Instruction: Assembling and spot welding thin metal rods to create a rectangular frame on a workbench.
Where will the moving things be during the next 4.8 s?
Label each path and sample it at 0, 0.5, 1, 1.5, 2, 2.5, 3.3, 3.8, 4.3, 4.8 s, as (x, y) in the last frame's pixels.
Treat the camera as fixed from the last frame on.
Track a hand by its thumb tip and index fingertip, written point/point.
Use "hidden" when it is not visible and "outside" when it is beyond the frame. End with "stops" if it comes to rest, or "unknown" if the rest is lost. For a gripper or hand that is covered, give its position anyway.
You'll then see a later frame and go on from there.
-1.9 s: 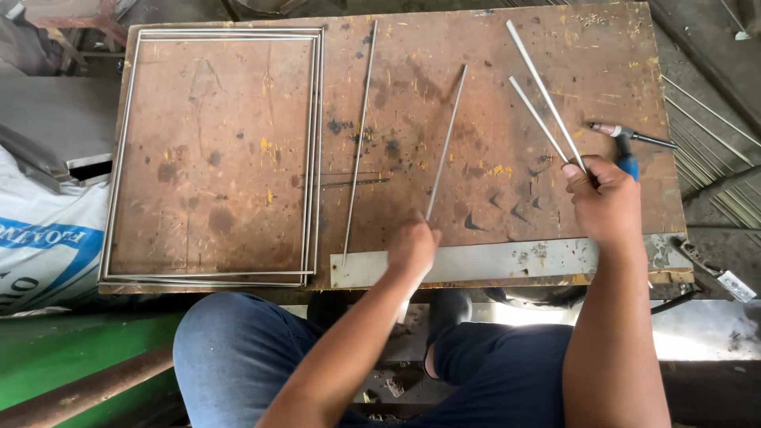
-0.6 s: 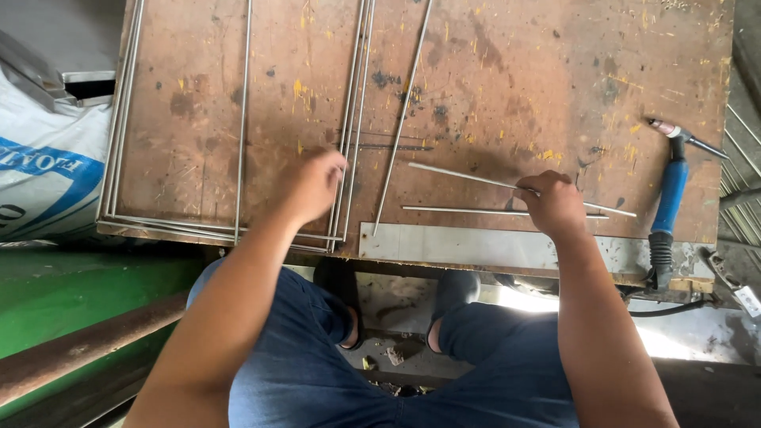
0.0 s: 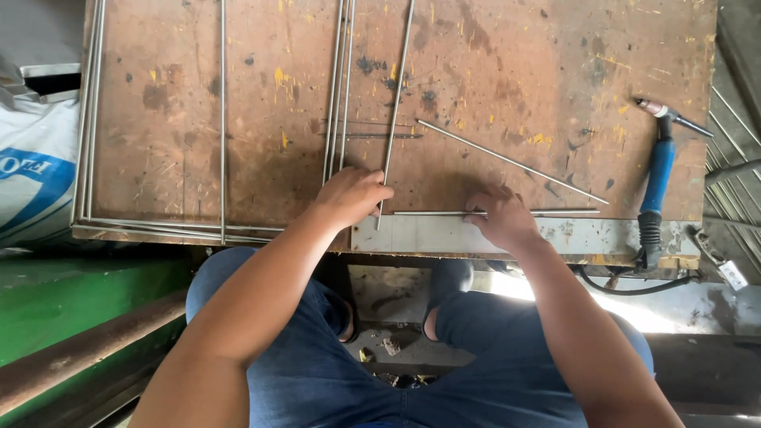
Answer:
short thin metal rod: (490, 213) (495, 223) (489, 230) (491, 231) (490, 232) (492, 235) (489, 231) (479, 228) stops
blue-handled welding torch: (661, 164) (661, 164) (661, 164) (661, 164) (661, 164) (661, 164) (750, 291) (725, 315) (723, 374) (501, 261)
left hand: (375, 212)/(377, 202) (383, 204)/(385, 192) (385, 218)/(384, 203) (413, 227)/(415, 207) (483, 277)/(485, 232) (485, 276)/(490, 236) (474, 269)/(485, 234) (469, 256)/(479, 231) (472, 260)/(481, 232) (468, 255)/(478, 232)
right hand: (473, 217)/(473, 206) (464, 224)/(471, 218) (460, 231)/(460, 230) (459, 233)/(458, 228) (544, 199)/(542, 188) (674, 186)/(707, 190) outside/(755, 247) (739, 303)/(727, 315) outside/(754, 267) (512, 282)/(530, 238)

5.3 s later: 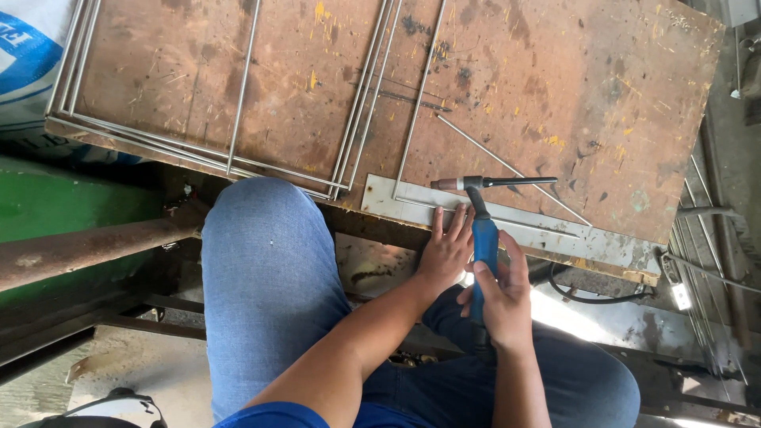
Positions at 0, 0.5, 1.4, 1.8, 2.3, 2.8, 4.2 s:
blue-handled welding torch: (485, 246) (474, 246) (450, 247) (447, 248) stops
left hand: (469, 240)/(478, 222) (477, 245)/(492, 220) (441, 216)/(466, 202) (443, 220)/(470, 208) (444, 223)/(471, 210) (441, 236)/(457, 208) (446, 224)/(464, 206)
right hand: (483, 265)/(504, 233) (468, 266)/(488, 237) (451, 265)/(464, 233) (444, 266)/(460, 230) (440, 267)/(457, 232) (435, 267)/(457, 228) (443, 269)/(458, 232)

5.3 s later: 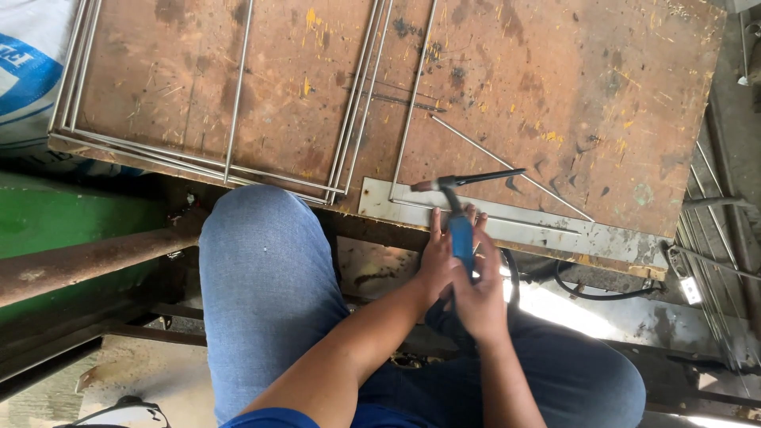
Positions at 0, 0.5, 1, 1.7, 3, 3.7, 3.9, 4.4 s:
long thin metal rod: (245, 51) (245, 51) (245, 51) (245, 51) (285, 7) (603, 120) (644, 128) (649, 120)
short thin metal rod: (512, 168) (512, 168) (519, 167) (371, 54) (321, 70) stops
blue-handled welding torch: (461, 241) outside outside (718, 273) (623, 292) outside outside (682, 303)
left hand: (474, 251)/(481, 221) (502, 222)/(503, 197) (499, 154)/(500, 149) (374, 84)/(358, 70) (285, 99)/(274, 95) (585, 173)/(577, 182) (619, 184)/(614, 194) (607, 216)/(610, 207)
right hand: (462, 262)/(483, 230) (756, 256)/outside outside/(742, 273) (741, 266)/(714, 260) (633, 287)/(651, 258) outside outside (679, 306)/(677, 304)

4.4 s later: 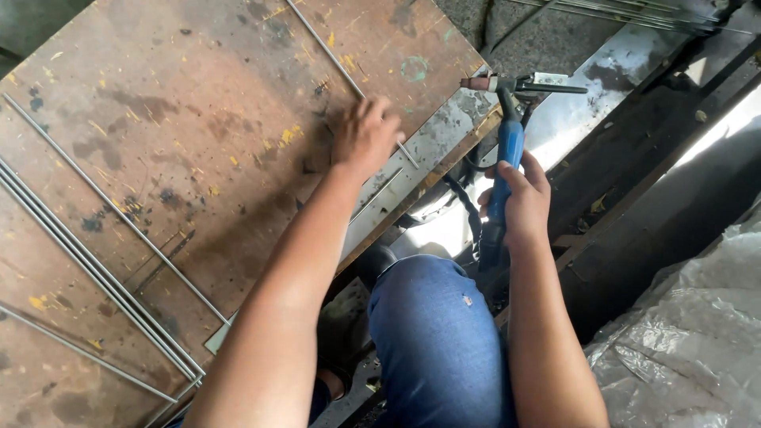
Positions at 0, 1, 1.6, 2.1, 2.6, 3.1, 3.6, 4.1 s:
long thin metal rod: (319, 39) (325, 54) stops
blue-handled welding torch: (509, 152) (471, 219) (465, 218) stops
left hand: (399, 133)/(391, 125) (388, 189)/(396, 153) (388, 189)/(399, 157) (388, 190)/(397, 156) (388, 192)/(396, 154) (386, 193)/(394, 155) stops
right hand: (502, 165)/(513, 149) (464, 236)/(484, 206) (458, 235)/(478, 206) stops

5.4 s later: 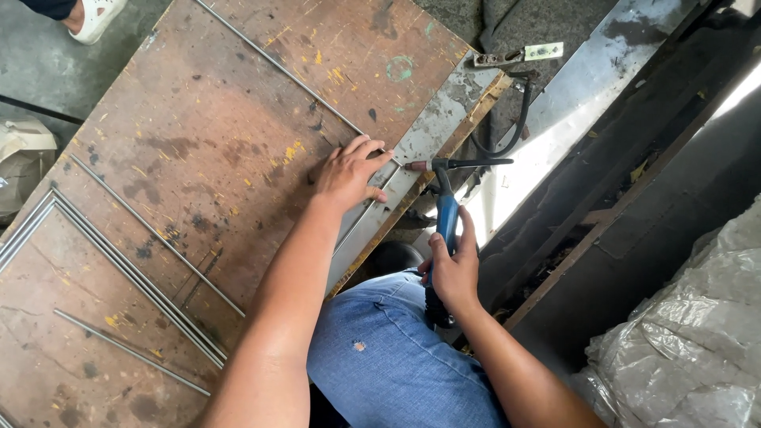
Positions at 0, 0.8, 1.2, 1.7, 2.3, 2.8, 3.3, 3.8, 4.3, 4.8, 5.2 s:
long thin metal rod: (289, 75) (289, 74) (285, 75) (283, 81) (280, 86) (281, 84) (284, 82) (281, 90) stops

